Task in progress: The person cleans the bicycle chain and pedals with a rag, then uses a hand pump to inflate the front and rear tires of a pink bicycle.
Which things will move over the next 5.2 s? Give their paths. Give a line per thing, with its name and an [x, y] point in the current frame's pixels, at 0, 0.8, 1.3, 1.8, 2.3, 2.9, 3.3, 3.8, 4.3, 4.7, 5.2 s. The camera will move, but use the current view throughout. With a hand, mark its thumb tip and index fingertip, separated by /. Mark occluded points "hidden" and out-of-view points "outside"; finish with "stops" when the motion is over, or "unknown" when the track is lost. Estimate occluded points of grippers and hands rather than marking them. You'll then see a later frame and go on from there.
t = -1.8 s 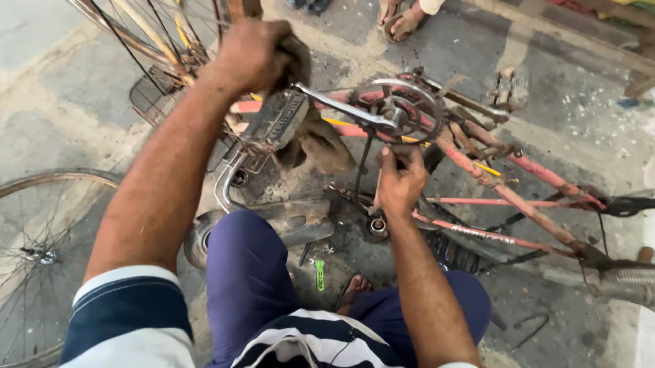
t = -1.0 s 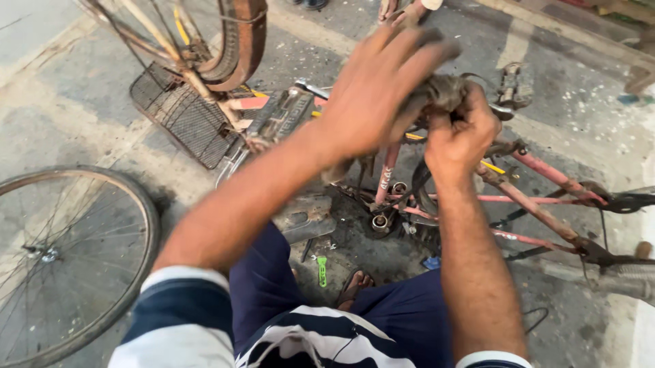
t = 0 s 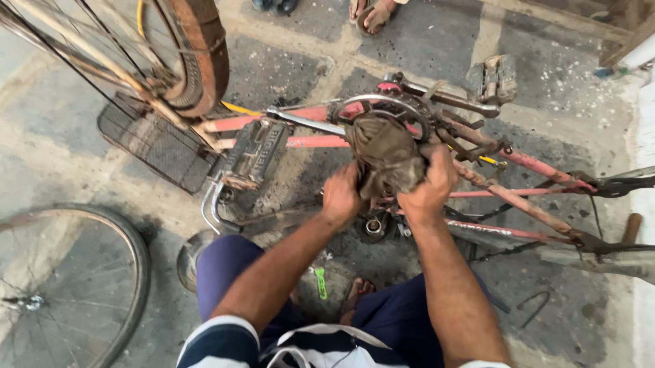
dirty brown rag: [387, 155] [349, 245] [373, 215] [421, 156] [402, 191] [372, 209] [372, 200] [371, 183] [385, 215] [391, 222] [375, 226]
bicycle pedal on chrome crank: [256, 153] [352, 208] [427, 225] [358, 209] [355, 208] [352, 202] [352, 204] [355, 207] [371, 217] [376, 226] [376, 226]
left hand: [368, 176]/[359, 160] [356, 239]/[347, 228] [434, 251]/[411, 190] [370, 232]/[338, 180] [362, 232]/[333, 182] [358, 232]/[326, 176] [355, 230]/[320, 172] [351, 229]/[320, 174] [358, 227]/[322, 172] [369, 207]/[375, 191] [356, 212]/[354, 206]
right hand: [405, 159]/[423, 157] [351, 220]/[349, 213] [430, 220]/[414, 202] [369, 159]/[391, 135] [425, 190]/[430, 169] [363, 186]/[359, 174] [379, 180]/[374, 172] [360, 177]/[365, 162] [388, 183]/[393, 177] [407, 208]/[416, 186] [384, 215]/[393, 198]

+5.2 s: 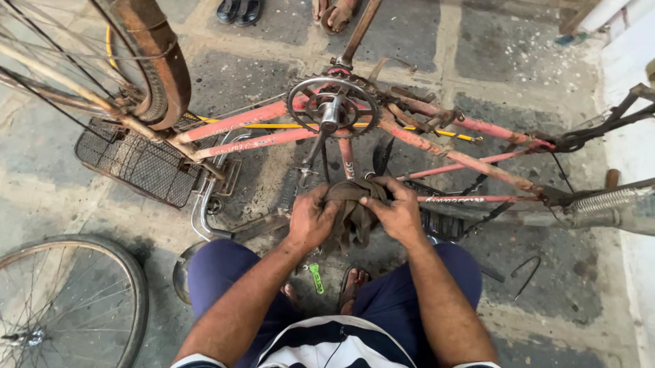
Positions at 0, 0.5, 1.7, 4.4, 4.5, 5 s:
dirty brown rag: [351, 210] [348, 220] [327, 244] stops
dark bicycle chain: [383, 155] [383, 155] [400, 96] [339, 64] [333, 62] [304, 57]
left hand: [336, 202]/[334, 197] [332, 203]/[328, 187] [359, 77]/[354, 57] [251, 41]/[241, 31] [249, 44]/[238, 31] [237, 44]/[232, 21]
right hand: [364, 201]/[370, 183] [359, 211]/[375, 197] [440, 111]/[444, 104] [418, 146]/[422, 141] [416, 141]/[420, 138] [395, 145]/[404, 135]

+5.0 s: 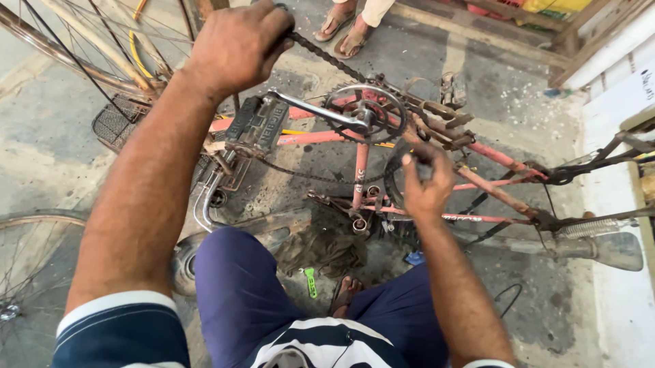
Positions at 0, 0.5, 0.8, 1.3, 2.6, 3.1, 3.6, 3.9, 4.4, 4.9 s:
dirty brown rag: [322, 248] [322, 248] [322, 248] [322, 248] [322, 248] [322, 248] [322, 248] [322, 248] [332, 257] [347, 252]
dark bicycle chain: [343, 66] [363, 61] [381, 56] [415, 87] [375, 266] [373, 276] [380, 237] [396, 231] [381, 224] [393, 223]
left hand: [287, 46]/[287, 26] [308, 41]/[320, 19] [297, 74]/[301, 60] [263, 113]/[253, 95] [303, 265]/[308, 248] [295, 298]/[306, 285] [310, 250]/[311, 233] [312, 237]/[310, 223] [310, 228]/[310, 217] [320, 217]/[318, 203]
right hand: [409, 157]/[418, 149] [385, 86]/[396, 67] [454, 48]/[461, 39] [453, 93]/[456, 82] [416, 277]/[418, 265] [409, 270]/[411, 257] [416, 268]/[414, 257] [347, 294]/[344, 273] [342, 283]/[350, 266] [375, 247]/[376, 235]

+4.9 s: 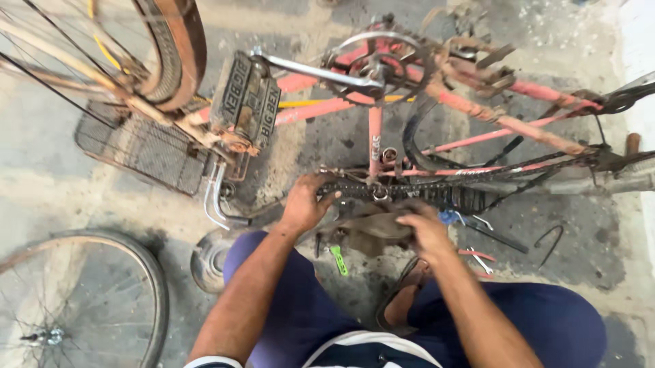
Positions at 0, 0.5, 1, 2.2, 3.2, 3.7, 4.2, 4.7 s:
dirty brown rag: [374, 228] [501, 200] [376, 220] [404, 182] [473, 186] [430, 217] [488, 191] [419, 180]
dark bicycle chain: [420, 188] [396, 186] [533, 187] [513, 196] [407, 203] [531, 189] [418, 209] [369, 158]
left hand: [338, 196]/[333, 180] [338, 198]/[332, 186] [345, 263]/[340, 255] [384, 241]/[373, 234] [335, 195]/[323, 206] [373, 255]/[367, 248] [336, 233]/[328, 231] [343, 143]/[339, 136]
right hand: [403, 217]/[401, 204] [504, 206]/[498, 176] [365, 254]/[362, 238] [394, 240]/[408, 204] [490, 181]/[480, 167] [389, 242]/[395, 229] [487, 179]/[499, 176] [409, 136]/[413, 113]

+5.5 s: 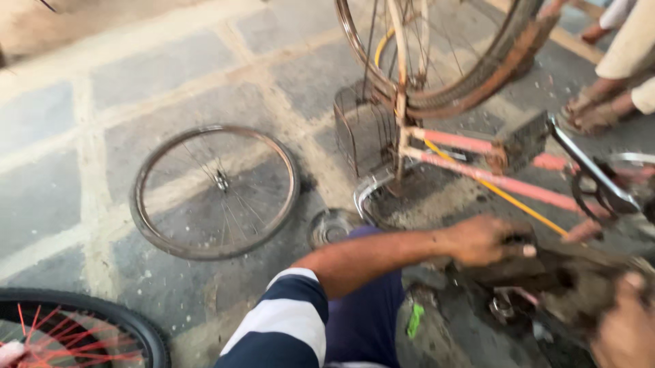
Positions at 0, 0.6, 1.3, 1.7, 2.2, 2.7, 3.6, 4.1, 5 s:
dirty brown rag: [578, 286] [578, 307] outside [637, 329] [578, 310] [581, 315] [576, 313] [573, 313] [648, 313]
dark bicycle chain: [537, 248] [537, 285] [537, 342] [522, 282] [475, 288] [503, 310] [542, 319] [534, 303] [520, 275]
left hand: [533, 253]/[532, 237] [515, 278]/[501, 269] [464, 307]/[471, 287] [471, 244]/[452, 256] [485, 263]/[462, 270] [475, 248]/[452, 262] [509, 308]/[496, 305] [539, 292]/[532, 292] [437, 232]/[425, 237]
right hand: [591, 273]/[595, 260] [510, 288]/[521, 281] outside [647, 342]/[647, 325] [510, 295]/[520, 296] [567, 324]/[581, 310] [547, 311]/[562, 287] [565, 307]/[579, 282] [603, 320]/[620, 305]

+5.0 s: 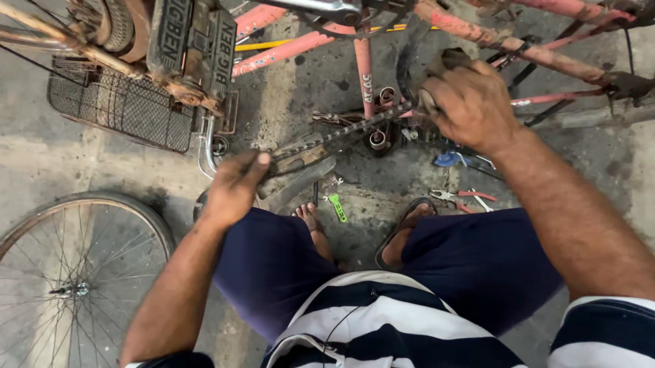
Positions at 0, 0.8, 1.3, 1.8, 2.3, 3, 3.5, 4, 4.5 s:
dirty brown rag: [442, 77] [353, 125] [433, 85] [429, 105] [413, 116] [400, 112] [378, 138] [418, 84] [557, 55]
dark bicycle chain: [353, 130] [468, 69] [362, 165] [321, 172] [358, 157] [353, 133] [349, 180] [353, 160] [355, 130]
left hand: [271, 158]/[270, 167] [325, 157]/[324, 149] [299, 208]/[291, 210] [297, 170]/[294, 187] [303, 173]/[304, 191] [316, 158]/[317, 151] [330, 189]/[323, 201] [300, 193]/[301, 213] [285, 157]/[292, 175]
right hand: [424, 108]/[424, 88] [337, 165]/[330, 125] [428, 118]/[439, 120] [356, 166]/[346, 127] [416, 134]/[418, 129] [390, 117]/[406, 95] [377, 164]/[368, 153] [420, 106]/[418, 104] outside

